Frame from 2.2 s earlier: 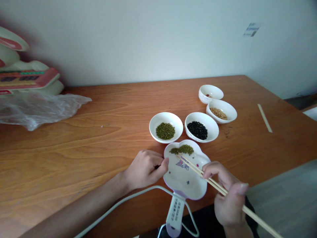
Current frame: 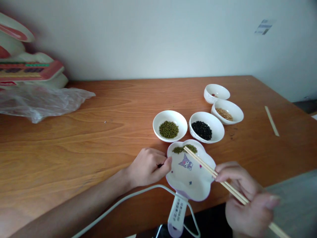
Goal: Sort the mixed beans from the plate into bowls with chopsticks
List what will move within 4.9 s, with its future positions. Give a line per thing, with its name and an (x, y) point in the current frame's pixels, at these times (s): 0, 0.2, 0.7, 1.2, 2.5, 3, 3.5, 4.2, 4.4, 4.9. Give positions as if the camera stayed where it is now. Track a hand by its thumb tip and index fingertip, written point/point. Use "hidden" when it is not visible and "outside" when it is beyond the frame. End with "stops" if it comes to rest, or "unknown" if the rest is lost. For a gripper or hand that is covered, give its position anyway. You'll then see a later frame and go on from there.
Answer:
pair of wooden chopsticks: (235, 192) (232, 197) (233, 197) (251, 185) (240, 198) (253, 183) (239, 201) (253, 182) (252, 185) (239, 198)
right hand: (279, 203)/(217, 182) (256, 198)/(210, 184) (244, 187)/(207, 182) outside/(222, 168) (263, 195)/(217, 185) (311, 183)/(218, 166) (290, 222)/(224, 193) outside/(219, 168) outside/(227, 171) (292, 223)/(224, 192)

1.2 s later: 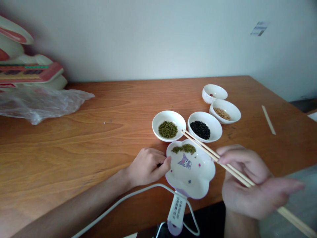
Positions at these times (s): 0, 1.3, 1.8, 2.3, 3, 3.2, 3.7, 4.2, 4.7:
pair of wooden chopsticks: (247, 182) (238, 196) (249, 179) (237, 198) (249, 179) (248, 182) (237, 196) (244, 193) (229, 196)
right hand: (314, 190)/(220, 166) (260, 192)/(216, 184) (301, 178)/(215, 164) (285, 217)/(222, 191) (308, 181)/(217, 166) outside/(225, 169) (287, 218)/(222, 190) (312, 211)/(226, 185) (294, 224)/(221, 196)

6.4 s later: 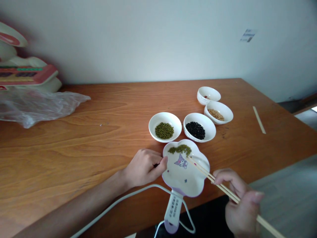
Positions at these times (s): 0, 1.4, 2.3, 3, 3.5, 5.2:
pair of wooden chopsticks: (234, 197) (245, 192) (242, 200) (242, 201) (245, 205) (238, 198)
right hand: (266, 206)/(216, 186) (300, 204)/(226, 181) (264, 195)/(220, 187) (298, 225)/(229, 195) (275, 208)/(227, 194) (250, 187)/(210, 180)

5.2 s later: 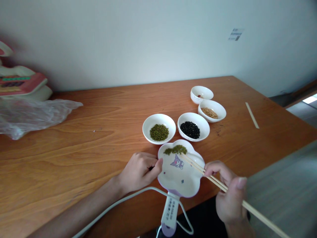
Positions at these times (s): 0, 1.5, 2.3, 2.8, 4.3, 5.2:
right hand: (243, 183)/(206, 178) (262, 196)/(215, 186) (258, 188)/(212, 179) (249, 188)/(210, 179) (256, 192)/(213, 179) (266, 209)/(216, 188)

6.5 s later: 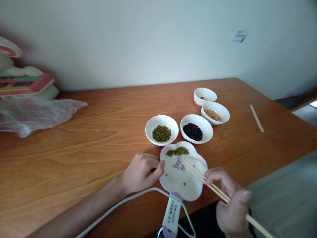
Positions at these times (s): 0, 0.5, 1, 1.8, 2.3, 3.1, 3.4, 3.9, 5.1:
pair of wooden chopsticks: (225, 198) (226, 196) (230, 188) (216, 196) (224, 185) (213, 193) (215, 193) (219, 189) (215, 198)
right hand: (248, 199)/(209, 187) (248, 192)/(207, 184) (268, 185)/(206, 172) (227, 185)/(196, 184) (259, 180)/(200, 169) (221, 182)/(193, 182) (238, 191)/(199, 185) (255, 193)/(204, 180) (230, 193)/(197, 187)

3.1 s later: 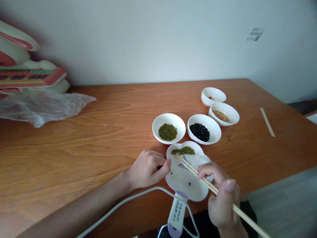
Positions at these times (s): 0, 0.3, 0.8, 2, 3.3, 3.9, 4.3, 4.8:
pair of wooden chopsticks: (221, 196) (224, 196) (228, 192) (224, 200) (232, 198) (229, 204) (230, 205) (235, 205)
right hand: (231, 184)/(199, 183) (251, 195)/(206, 186) (270, 199)/(212, 182) (241, 197)/(204, 188) (286, 220)/(215, 191) (274, 226)/(215, 197) (265, 215)/(215, 198) outside/(226, 203)

